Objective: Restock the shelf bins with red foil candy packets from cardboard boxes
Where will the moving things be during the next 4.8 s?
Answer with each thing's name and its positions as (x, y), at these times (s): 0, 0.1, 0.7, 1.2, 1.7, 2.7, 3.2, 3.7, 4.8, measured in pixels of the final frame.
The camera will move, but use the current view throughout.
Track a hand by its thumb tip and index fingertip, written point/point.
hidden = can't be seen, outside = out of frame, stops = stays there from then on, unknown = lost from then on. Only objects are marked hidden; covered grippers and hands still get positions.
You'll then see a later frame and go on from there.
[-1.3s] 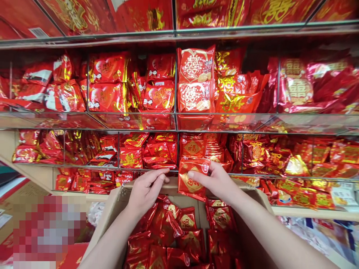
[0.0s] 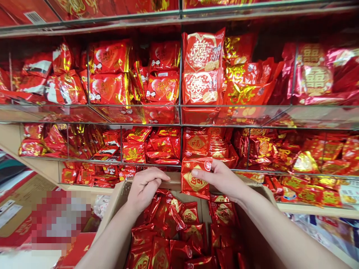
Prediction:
red foil candy packet with gold emblem: (196, 179) (196, 179) (196, 179) (195, 179) (195, 177) (210, 156) hidden hidden hidden
left hand: (160, 179)/(170, 181) (160, 179)/(170, 182) (157, 180)/(169, 183) (160, 180)/(170, 183) (160, 177)/(169, 178) (168, 163)/(166, 159) (170, 171)/(171, 168) stops
right hand: (192, 173)/(189, 169) (192, 173)/(189, 168) (192, 173)/(188, 168) (192, 174)/(188, 168) (193, 173)/(190, 164) (214, 159)/(213, 149) (222, 126)/(217, 118) (223, 128)/(219, 122) (226, 167)/(219, 160)

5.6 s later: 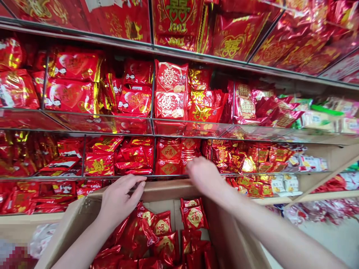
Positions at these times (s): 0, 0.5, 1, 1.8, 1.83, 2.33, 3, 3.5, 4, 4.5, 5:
red foil candy packet with gold emblem: hidden hidden hidden (147, 205) (148, 204) (200, 155) (195, 151) (191, 149) stops
red foil candy packet with gold emblem: hidden hidden hidden hidden hidden hidden hidden hidden hidden (145, 218) (146, 203)
left hand: (143, 185)/(145, 181) (145, 186)/(144, 190) (146, 191)/(149, 192) (138, 189)/(141, 184) (138, 188)/(141, 183) (141, 185)/(143, 180) (140, 187)/(143, 182) (146, 189)/(150, 183) (148, 197)/(153, 192) (145, 199)/(149, 198) (136, 188)/(137, 189)
right hand: (190, 172)/(190, 172) (160, 267)/outside (142, 265)/(143, 259) (159, 197)/(163, 195) (159, 197)/(163, 195) (205, 154)/(205, 154) (193, 147)/(190, 146) (172, 207)/(174, 208) outside (161, 202)/(161, 207) (149, 220)/(147, 219)

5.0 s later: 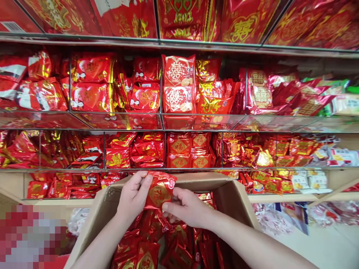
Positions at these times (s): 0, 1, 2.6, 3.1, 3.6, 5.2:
red foil candy packet with gold emblem: (159, 191) (211, 149) (199, 141) (199, 141) (199, 141) hidden
red foil candy packet with gold emblem: hidden hidden hidden hidden (172, 221) (198, 158)
left hand: (150, 178)/(151, 179) (155, 182)/(155, 177) (162, 192)/(167, 189) (161, 245)/(172, 224) (170, 248)/(177, 223) (167, 240)/(174, 227)
right hand: (162, 206)/(161, 205) (216, 152)/(219, 140) (185, 242)/(187, 241) (191, 252)/(190, 253) (180, 229)/(176, 229) (206, 156)/(204, 157)

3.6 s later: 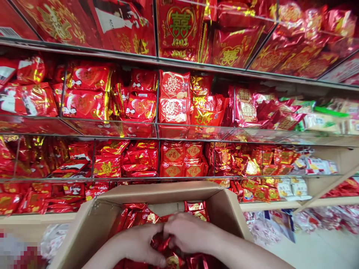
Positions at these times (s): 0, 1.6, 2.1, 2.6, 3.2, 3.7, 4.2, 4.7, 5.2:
red foil candy packet with gold emblem: (164, 235) (192, 167) (191, 168) (192, 169) (195, 168) (195, 168) (195, 168) hidden hidden
red foil candy packet with gold emblem: hidden hidden hidden hidden (172, 198) (163, 199) (172, 207) (206, 157) (195, 152)
left hand: (161, 268)/(169, 237) (158, 258)/(166, 242) unknown
right hand: (172, 244)/(168, 245) (200, 165)/(198, 166) (199, 166)/(199, 167) (198, 163)/(197, 159) (177, 200)/(177, 181) (190, 204)/(182, 192) (182, 204)/(181, 184) (209, 162)/(209, 157) (200, 152)/(199, 143)

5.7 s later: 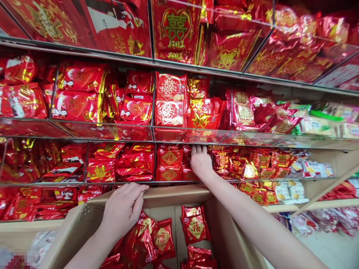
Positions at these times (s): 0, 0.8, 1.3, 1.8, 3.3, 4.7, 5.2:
left hand: (141, 193)/(147, 189) (140, 193)/(148, 190) (141, 195)/(148, 190) (141, 197)/(148, 191) (138, 192)/(143, 185) (139, 194)/(144, 187) (136, 177)/(149, 180)

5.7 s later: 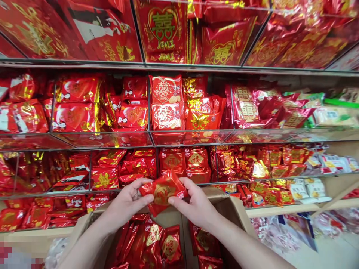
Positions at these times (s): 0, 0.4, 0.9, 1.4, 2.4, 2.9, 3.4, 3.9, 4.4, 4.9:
red foil candy packet with gold emblem: (163, 193) (194, 167) (167, 177) (166, 178) (171, 179) stops
red foil candy packet with gold emblem: (170, 247) (170, 247) (170, 247) (170, 247) (167, 248) (165, 249) (162, 235) (158, 212) (179, 177) (197, 175)
left hand: (156, 195)/(154, 185) (154, 194)/(156, 189) (153, 195)/(155, 189) (155, 197)/(159, 191) (155, 198)/(157, 195) (156, 201)/(159, 197) (152, 198)/(156, 194) (154, 200)/(160, 199) (153, 196)/(158, 192) (155, 199)/(158, 192)
right hand: (170, 199)/(170, 186) (196, 168)/(203, 158) (169, 173)/(166, 167) (172, 176)/(165, 174) (155, 253)/(158, 252) outside/(159, 236) (165, 263)/(165, 258) (165, 203)/(170, 208) (189, 179)/(187, 168) (206, 171)/(204, 167)

